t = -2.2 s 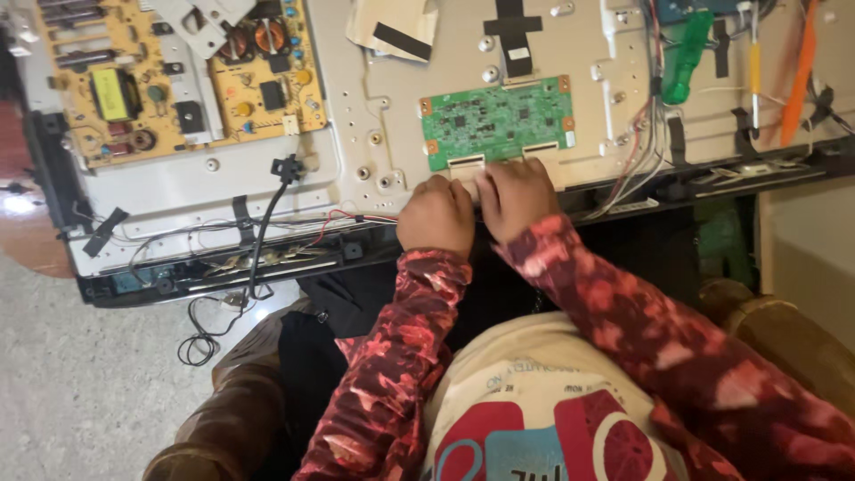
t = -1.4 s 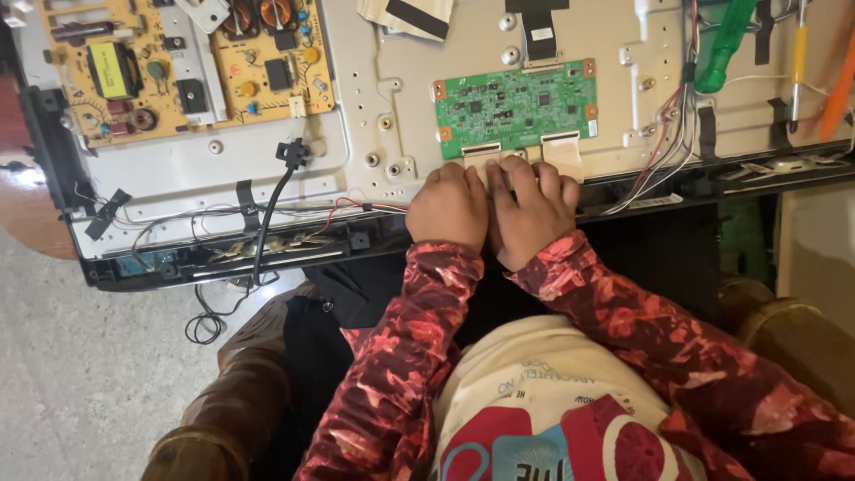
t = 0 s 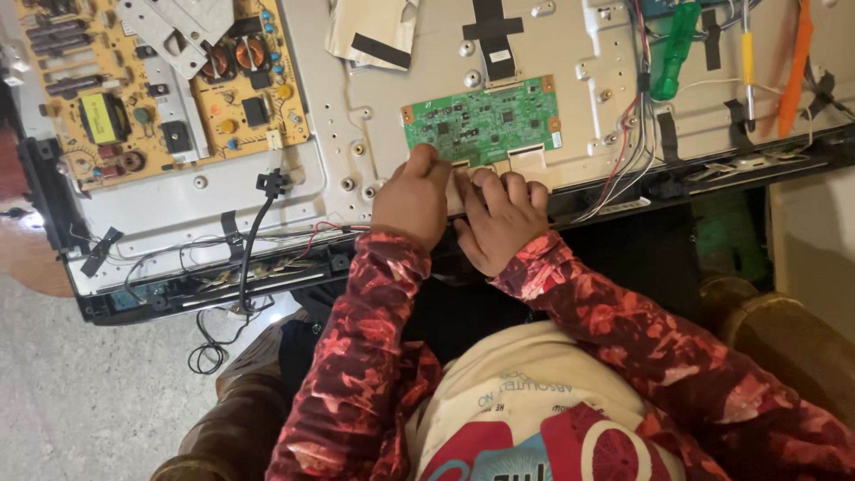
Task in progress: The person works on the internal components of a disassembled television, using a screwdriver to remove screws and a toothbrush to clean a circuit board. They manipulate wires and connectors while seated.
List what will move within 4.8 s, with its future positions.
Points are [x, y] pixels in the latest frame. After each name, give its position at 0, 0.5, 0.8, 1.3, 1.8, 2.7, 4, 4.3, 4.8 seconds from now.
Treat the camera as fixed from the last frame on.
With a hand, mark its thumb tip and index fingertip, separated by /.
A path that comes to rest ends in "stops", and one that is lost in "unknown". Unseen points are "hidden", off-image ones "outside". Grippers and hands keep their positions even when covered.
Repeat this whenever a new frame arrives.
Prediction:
left hand: [439, 192]/[447, 170] [439, 166]/[437, 162] [440, 173]/[435, 159] [441, 166]/[440, 157] [439, 199]/[433, 174] [424, 149]/[424, 149] [432, 173]/[430, 164] [434, 170]/[431, 166] [445, 175]/[439, 162]
right hand: [459, 226]/[461, 172] [456, 227]/[460, 178] [456, 228]/[460, 179] [473, 206]/[458, 178] [474, 209]/[454, 172] [458, 159]/[470, 145] [456, 211]/[456, 183] [460, 185]/[466, 176] [472, 178]/[473, 166]

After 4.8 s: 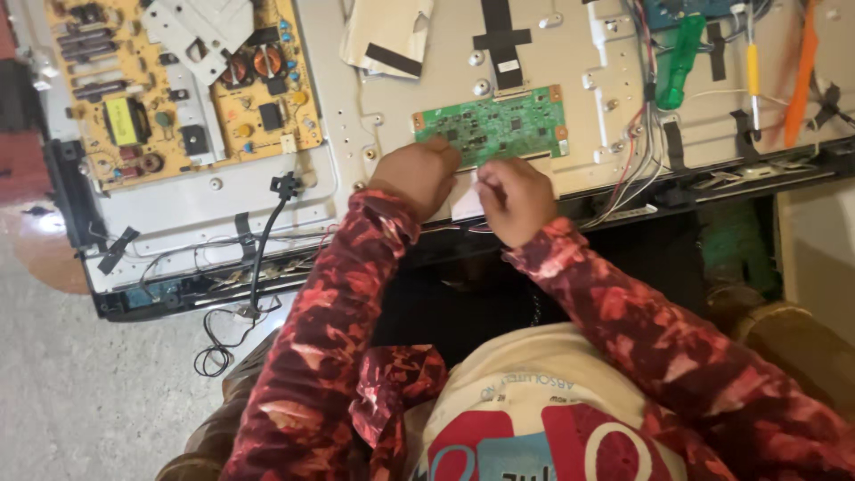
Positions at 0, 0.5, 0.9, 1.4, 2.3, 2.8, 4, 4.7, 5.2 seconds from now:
long silver metal bracket: [200, 28] [200, 28] [200, 28] [200, 28] [200, 28] [200, 28] [200, 28] outside [459, 81]
orange toothbrush: [802, 77] [802, 77] [802, 77] [802, 77] [802, 77] [802, 77] [769, 53] [769, 61] [753, 48]
left hand: [453, 182]/[447, 169] [452, 176]/[462, 169] [450, 182]/[459, 175] [441, 177]/[445, 167] [444, 248]/[427, 203] [405, 172]/[400, 109] [428, 63]/outside [298, 22]/outside [361, 197]/[335, 143]
right hand: [480, 185]/[480, 173] [484, 179]/[481, 162] [482, 179]/[486, 173] [504, 198]/[478, 169] [657, 226]/[698, 172] [757, 165]/[781, 143] [729, 89]/[759, 83] [741, 88]/[769, 79] [739, 87]/[788, 58]

